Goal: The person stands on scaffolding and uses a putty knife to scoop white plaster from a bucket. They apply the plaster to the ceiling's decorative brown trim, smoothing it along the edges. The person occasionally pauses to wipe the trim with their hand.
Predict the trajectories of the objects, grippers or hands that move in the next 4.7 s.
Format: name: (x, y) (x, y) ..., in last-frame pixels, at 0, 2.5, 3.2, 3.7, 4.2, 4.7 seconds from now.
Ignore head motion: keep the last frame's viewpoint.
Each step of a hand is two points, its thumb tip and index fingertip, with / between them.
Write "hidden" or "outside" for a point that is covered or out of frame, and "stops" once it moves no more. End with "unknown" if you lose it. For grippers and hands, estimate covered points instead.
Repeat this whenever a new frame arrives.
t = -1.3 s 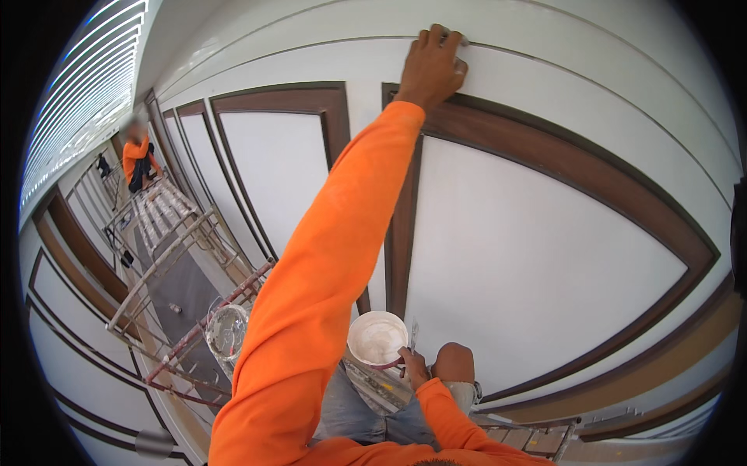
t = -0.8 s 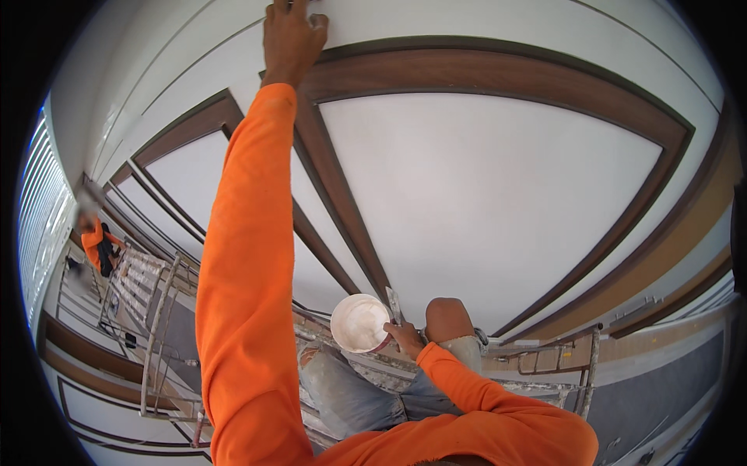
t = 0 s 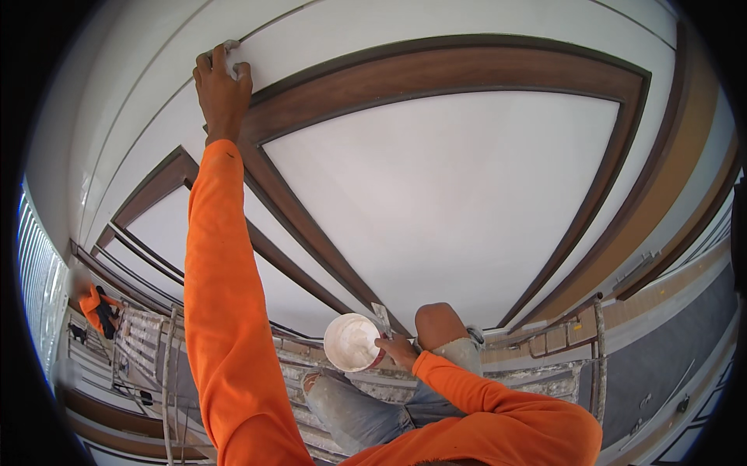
metal putty knife: (383, 319) (393, 337) (387, 341) (391, 330) (388, 331) (388, 335)
small grey wiping rag: (228, 54) hidden (206, 59) (214, 58) (217, 56) (220, 55)
right hand: (376, 341)/(382, 343) (382, 350)/(382, 349) (377, 358)/(381, 354) (382, 347)/(383, 350) stops

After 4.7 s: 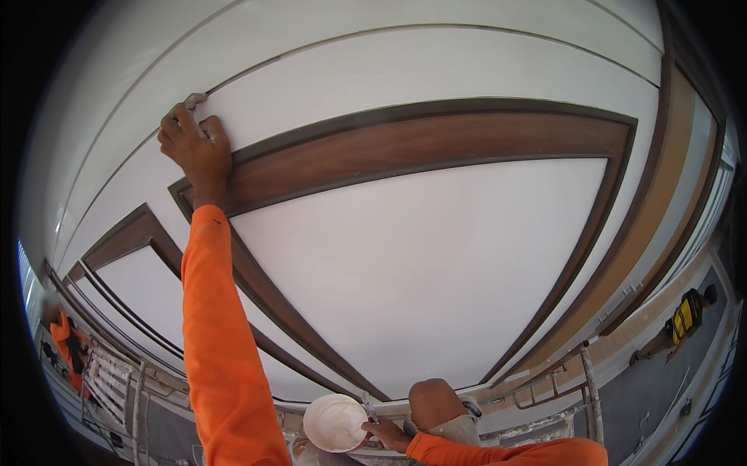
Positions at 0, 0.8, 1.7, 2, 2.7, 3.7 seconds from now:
small white plaster bucket: (335, 423) (353, 413) hidden hidden hidden hidden
small grey wiping rag: (193, 104) (205, 94) (208, 91) (209, 90) (211, 89) (217, 91)
left hand: (209, 119)/(194, 97) (224, 111)/(204, 94) (227, 108)/(213, 93) stops
right hand: (362, 424)/(365, 426) (371, 421)/(372, 421) (377, 419)/(375, 416) (378, 418)/(376, 414) (377, 416)/(374, 414) (371, 417)/(369, 417)

